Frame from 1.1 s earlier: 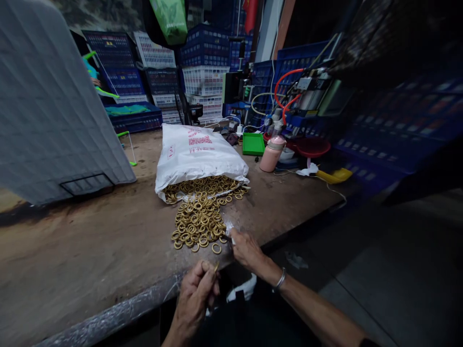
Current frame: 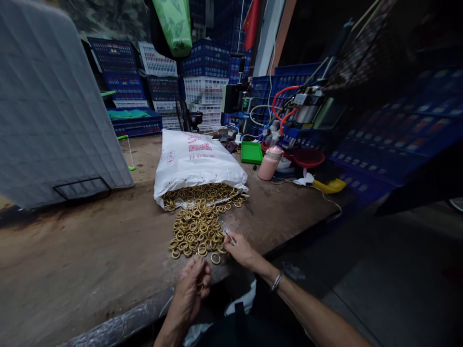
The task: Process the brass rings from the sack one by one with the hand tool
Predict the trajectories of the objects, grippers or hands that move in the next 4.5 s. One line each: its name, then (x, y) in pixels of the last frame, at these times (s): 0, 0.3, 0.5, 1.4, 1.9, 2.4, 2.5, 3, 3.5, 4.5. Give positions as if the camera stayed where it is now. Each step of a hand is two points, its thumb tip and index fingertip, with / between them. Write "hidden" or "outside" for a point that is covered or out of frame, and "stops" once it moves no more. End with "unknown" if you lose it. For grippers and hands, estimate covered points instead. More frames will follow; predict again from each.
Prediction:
small black hand tool with white handle: (229, 235) (225, 239) (222, 245) (216, 256) (210, 260) (224, 254) (219, 259) (221, 256) (218, 254) (207, 265)
handful of brass rings: (200, 282) hidden hidden hidden hidden (188, 289) (184, 294) (193, 289) hidden hidden
brass ring: (216, 257) (215, 258) (212, 259) (206, 258) (205, 256) hidden hidden hidden hidden hidden
brass ring: hidden hidden hidden hidden hidden (216, 258) (216, 257) (214, 253) (207, 259) (201, 261)
left hand: (204, 257)/(205, 264) (214, 259)/(215, 257) (211, 260)/(213, 267) (205, 259)/(206, 268) (205, 260)/(207, 270) (191, 265)/(200, 275) (188, 266)/(194, 270) (196, 265)/(197, 266) (206, 262)/(208, 266) (201, 261)/(200, 268)
right hand: (227, 244)/(226, 246) (218, 254)/(219, 252) (214, 252)/(217, 255) (216, 259)/(211, 261) (220, 266)/(210, 262) (229, 259)/(223, 254) (222, 264)/(219, 257) (221, 258)/(218, 259) (208, 257)/(212, 264) (215, 270)/(206, 267)

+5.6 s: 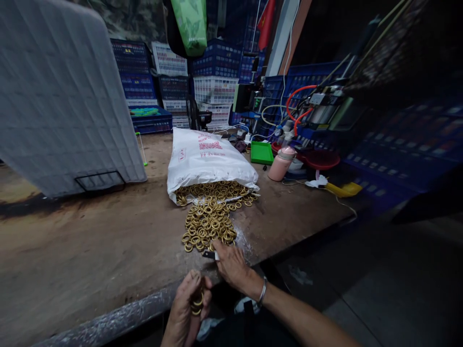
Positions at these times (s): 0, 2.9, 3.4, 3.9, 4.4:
small black hand tool with white handle: (212, 255) (240, 249) (233, 257) (230, 260) (229, 264)
left hand: (202, 274)/(205, 281) (230, 249)/(228, 257) (235, 253)/(232, 260) (233, 258)/(230, 265) (229, 262)/(226, 271)
right hand: (221, 259)/(214, 251) (238, 247)/(231, 248) (243, 264)/(232, 259) (243, 268)/(231, 258) (238, 270)/(229, 263)

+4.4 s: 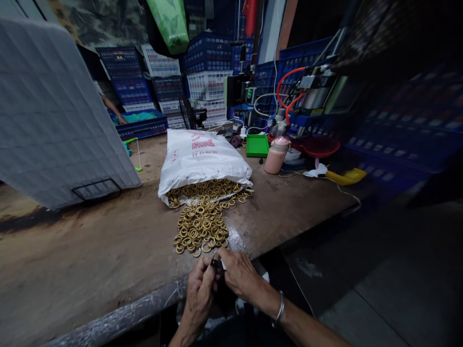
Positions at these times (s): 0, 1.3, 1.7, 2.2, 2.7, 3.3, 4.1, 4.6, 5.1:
small black hand tool with white handle: (218, 264) (217, 239) (214, 239) (213, 242) (213, 249) (208, 246) (192, 203) (192, 221) (204, 239)
handful of brass rings: hidden (192, 260) hidden hidden hidden (190, 266) (177, 268) hidden hidden
left hand: (214, 263)/(214, 272) (193, 248)/(194, 243) (201, 246)/(202, 251) (203, 250)/(206, 258) (199, 251)/(199, 258) (201, 256)/(201, 266) (177, 253)/(182, 255) (178, 237)/(181, 239) (191, 247)/(193, 250)
right hand: (227, 269)/(219, 263) (208, 242)/(211, 249) (204, 242)/(210, 249) (203, 242)/(208, 252) (208, 249)/(207, 253) (217, 251)/(210, 248) (196, 205)/(193, 205) (192, 224)/(188, 223) (193, 239)/(199, 248)

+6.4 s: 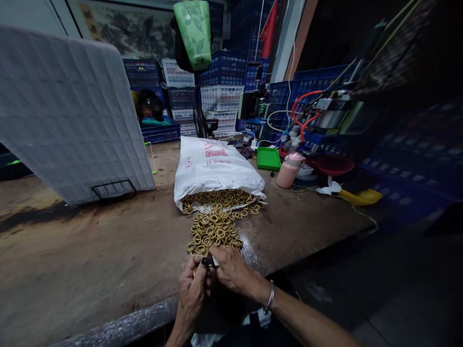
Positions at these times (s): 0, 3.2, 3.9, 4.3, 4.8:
small black hand tool with white handle: (210, 261) hidden (221, 265) (214, 276) (214, 277)
left hand: (206, 259)/(206, 262) (210, 262)/(213, 266) (211, 270)/(210, 278) stops

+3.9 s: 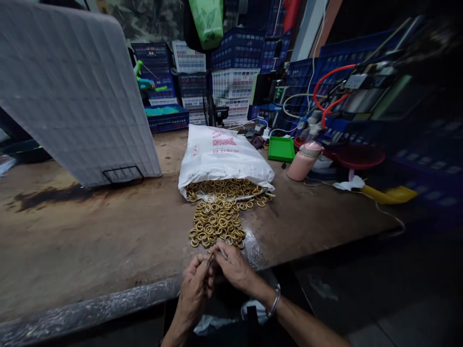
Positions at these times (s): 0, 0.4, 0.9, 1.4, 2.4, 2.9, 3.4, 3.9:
small black hand tool with white handle: (221, 253) (214, 263) (213, 264) (220, 252) (224, 220) (222, 241) (220, 246) (217, 251)
handful of brass rings: hidden hidden hidden (217, 285) (206, 282) (195, 265) hidden hidden
left hand: (210, 257)/(209, 264) (210, 258)/(208, 265) (211, 259)/(210, 265) (216, 273)/(216, 284) (208, 255)/(209, 257) (208, 251)/(209, 254) (211, 252)/(212, 260) (209, 253)/(209, 261)
right hand: (216, 253)/(212, 258) (222, 268)/(214, 261) (221, 268)/(213, 261) (230, 257)/(222, 250) (225, 224)/(222, 224) (212, 241)/(213, 247) (211, 243)/(215, 255) (219, 255)/(213, 256)

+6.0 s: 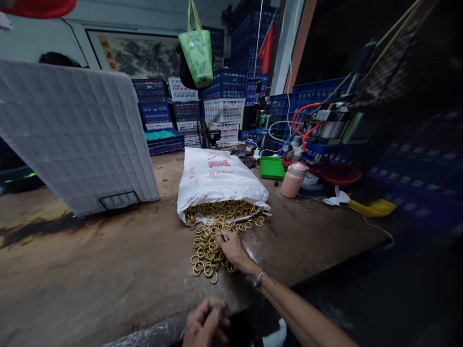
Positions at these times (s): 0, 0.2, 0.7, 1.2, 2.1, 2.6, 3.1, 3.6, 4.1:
small black hand tool with white handle: (224, 237) (231, 242) (231, 262) (228, 264) (225, 264) (241, 229) (231, 259) (228, 261) (228, 264)
right hand: (218, 237)/(218, 245) (219, 246)/(219, 254) (219, 264)/(220, 275) (218, 264)/(224, 276) (238, 266)/(232, 261) (245, 232)/(243, 226) (233, 262)/(228, 263) (220, 265)/(224, 280) (221, 268)/(221, 276)

